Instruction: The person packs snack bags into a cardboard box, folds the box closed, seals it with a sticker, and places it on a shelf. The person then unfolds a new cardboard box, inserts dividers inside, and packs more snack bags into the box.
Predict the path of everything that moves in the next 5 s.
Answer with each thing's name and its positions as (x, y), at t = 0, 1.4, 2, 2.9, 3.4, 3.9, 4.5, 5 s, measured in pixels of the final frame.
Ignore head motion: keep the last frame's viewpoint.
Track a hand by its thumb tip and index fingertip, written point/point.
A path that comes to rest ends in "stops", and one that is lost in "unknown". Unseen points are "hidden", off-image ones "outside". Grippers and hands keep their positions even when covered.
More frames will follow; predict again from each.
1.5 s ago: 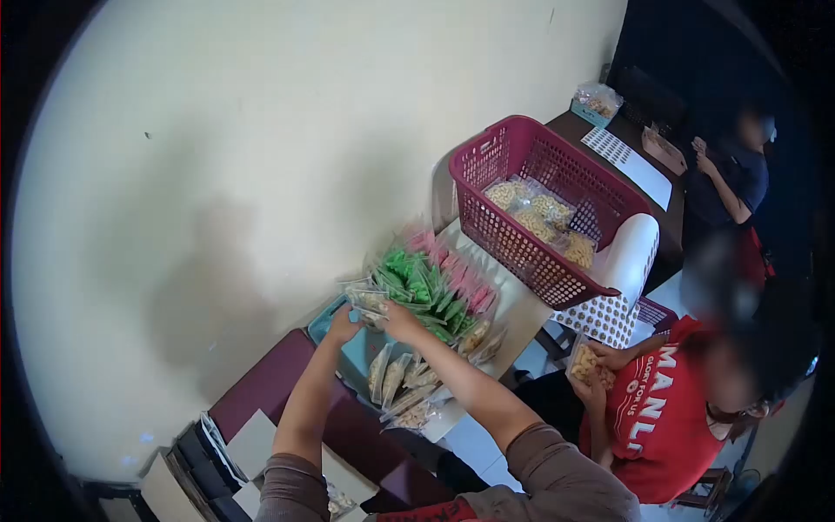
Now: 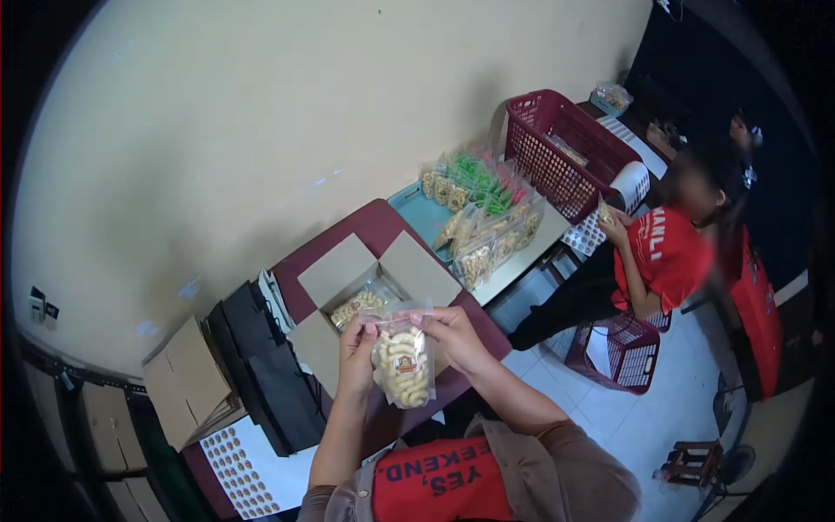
clear bag of pale curly snacks: (403, 361) (399, 347) (396, 324) (407, 342) (419, 289) (362, 334) stops
left hand: (370, 321)/(381, 322) (374, 347)/(377, 341) (412, 343)/(378, 316) (390, 340)/(388, 329) (359, 346)/(354, 333) (360, 345)/(347, 328) (365, 336)/(347, 319) (381, 336)/(349, 324)
right hand: (413, 319)/(397, 317) (401, 327)/(390, 330) (398, 304)/(390, 304) (405, 324)/(398, 331) (421, 272)/(420, 263) (371, 337)/(361, 323) (368, 331)/(358, 312) (380, 336)/(364, 314)

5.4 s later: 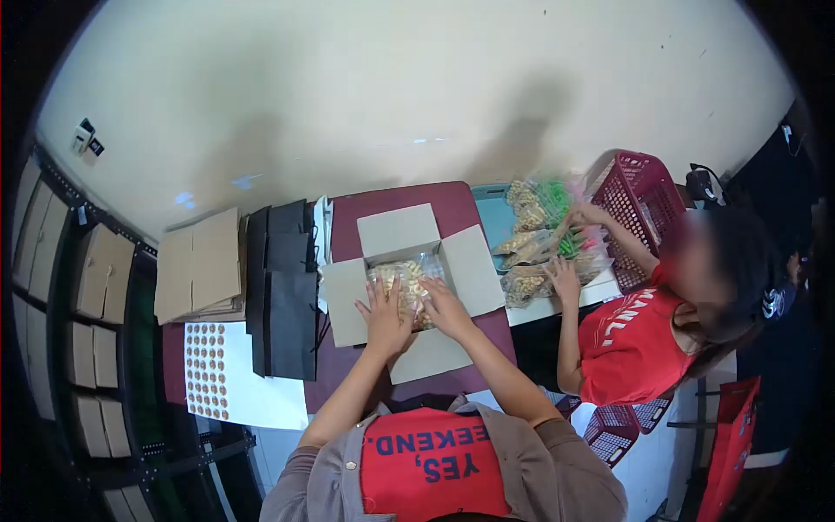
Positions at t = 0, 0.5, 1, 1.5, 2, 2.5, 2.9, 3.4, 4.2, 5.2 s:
clear bag of pale curly snacks: hidden hidden (524, 181) (520, 176) (503, 164) (447, 205) (415, 272) (374, 319) (358, 308) (385, 319)
left hand: (413, 307)/(395, 279) (479, 259)/(483, 231) (509, 224)/(514, 215) (500, 194)/(508, 177) (498, 170)/(499, 166) (433, 219)/(436, 194) (418, 288)/(410, 262) (390, 296)/(404, 295) (389, 309)/(378, 283) (398, 313)/(396, 290)
right hand: (426, 301)/(421, 281) (523, 254)/(518, 247) (544, 233)/(542, 227) (516, 195)/(516, 192) (514, 173)/(515, 166) (454, 221)/(448, 222) (439, 265)/(432, 254) (409, 295)/(408, 294) (414, 290)/(424, 262) (412, 315)/(418, 294)

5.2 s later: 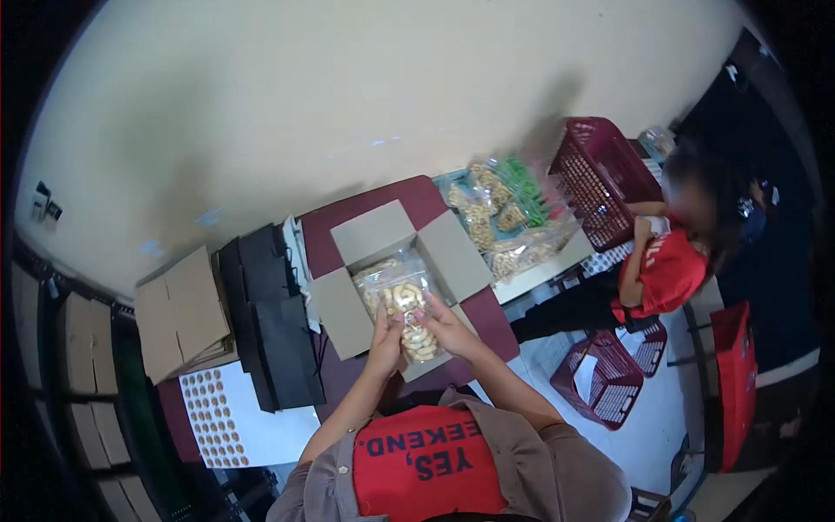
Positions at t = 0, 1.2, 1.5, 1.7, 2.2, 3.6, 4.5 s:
clear bag of pale curly snacks: (411, 317) (383, 267) (381, 273) stops
small brown cardboard box: (398, 288) (398, 288) (409, 284) (411, 285) (410, 288) (411, 308) (406, 310)
left hand: (400, 314)/(392, 292) (323, 331)/(327, 321) (385, 327)/(380, 302) (402, 324)/(394, 301) (403, 314)/(396, 300) (409, 328)/(402, 302) (391, 340)/(399, 322)
right hand: (415, 312)/(414, 291) (412, 290)/(412, 267) (453, 267)/(464, 241) (476, 269)/(485, 248) (475, 272)/(475, 254) (463, 371)/(438, 351) (436, 334)/(452, 312)

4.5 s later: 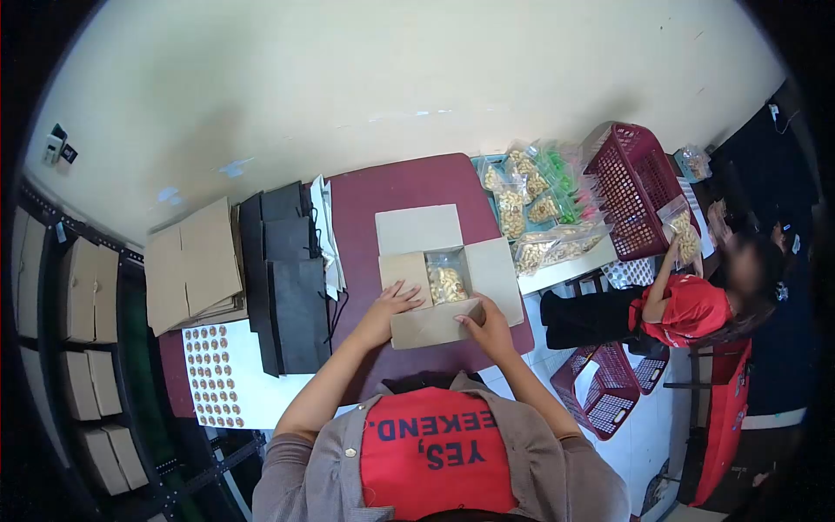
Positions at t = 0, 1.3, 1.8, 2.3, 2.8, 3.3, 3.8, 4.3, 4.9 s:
small brown cardboard box: (428, 288) (429, 291) (435, 292) (431, 294) (430, 299) (436, 304) (436, 300) (430, 299) (426, 301)
left hand: (412, 318)/(422, 301) (409, 316)/(376, 280) (416, 311)/(385, 238) (419, 287)/(371, 228) (390, 255)/(385, 243) (382, 300)/(395, 279) (382, 294)/(381, 273) (387, 301)/(362, 276) (433, 339)/(427, 304)
right hand: (459, 319)/(478, 298) (497, 288)/(521, 268) (493, 300)/(505, 267) (428, 318)/(440, 284) (442, 320)/(444, 287) (470, 313)/(461, 292) (492, 283)/(488, 272) (488, 288)/(491, 270) (484, 290)/(483, 276)

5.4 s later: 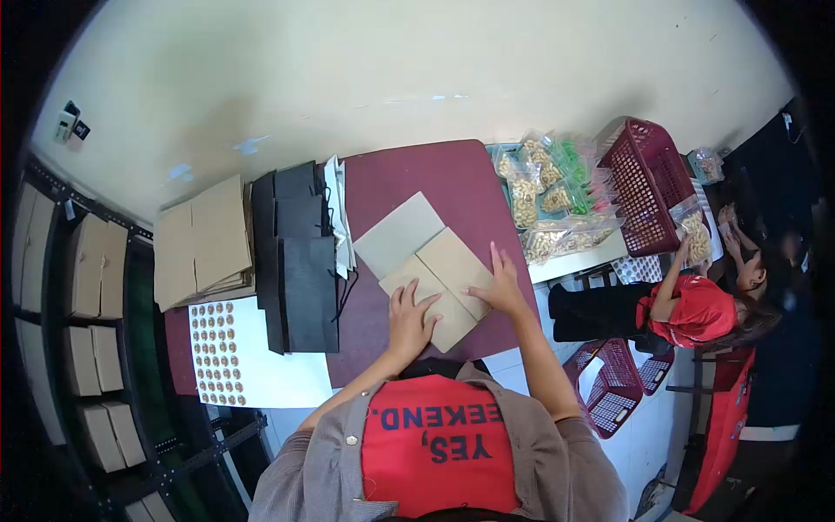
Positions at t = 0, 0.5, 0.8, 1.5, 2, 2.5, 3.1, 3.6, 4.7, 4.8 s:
small brown cardboard box: (440, 288) (418, 295) (407, 276) (407, 273) (407, 272) stops
left hand: (437, 317)/(437, 294) (401, 295)/(411, 285) (400, 279)/(409, 246) (420, 260)/(423, 229) (426, 251)/(422, 228) (420, 240)/(413, 219) (417, 228)/(410, 220) (410, 220)/(407, 220) stops
right hand: (468, 283)/(488, 253) (438, 329)/(451, 322) (419, 315)/(427, 320) (413, 311)/(418, 285) (471, 211)/(480, 189) (436, 223)/(424, 203) (435, 228)/(417, 201) (438, 228)/(414, 216) (417, 260)/(412, 242) (418, 257)/(412, 234)

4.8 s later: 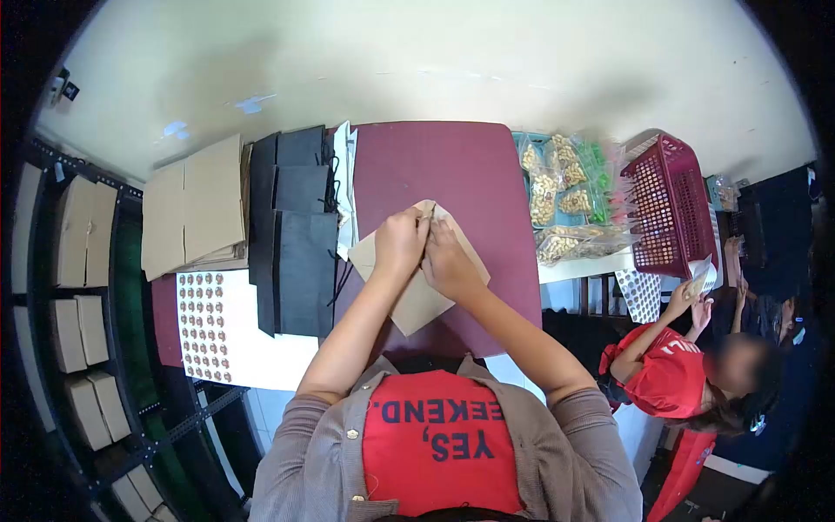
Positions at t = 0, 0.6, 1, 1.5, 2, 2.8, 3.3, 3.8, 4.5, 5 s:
small brown cardboard box: (419, 268) (414, 270) (415, 271) (416, 270) (414, 274) (415, 306) stops
left hand: (426, 218)/(420, 216) (423, 223)/(412, 223) (443, 240)/(434, 237) (422, 236)/(406, 201) (417, 235)/(407, 204) (382, 320)/(358, 303) (300, 321)/(296, 310) (232, 314)/(217, 300) stops
right hand: (429, 257)/(425, 230) (439, 252)/(453, 209) (437, 253)/(451, 213) (448, 236)/(448, 221) (438, 247)/(441, 242) (449, 298)/(449, 289) (435, 299)/(457, 266) (260, 353)/(250, 332) (237, 299)/(231, 283) (228, 288)/(229, 282)

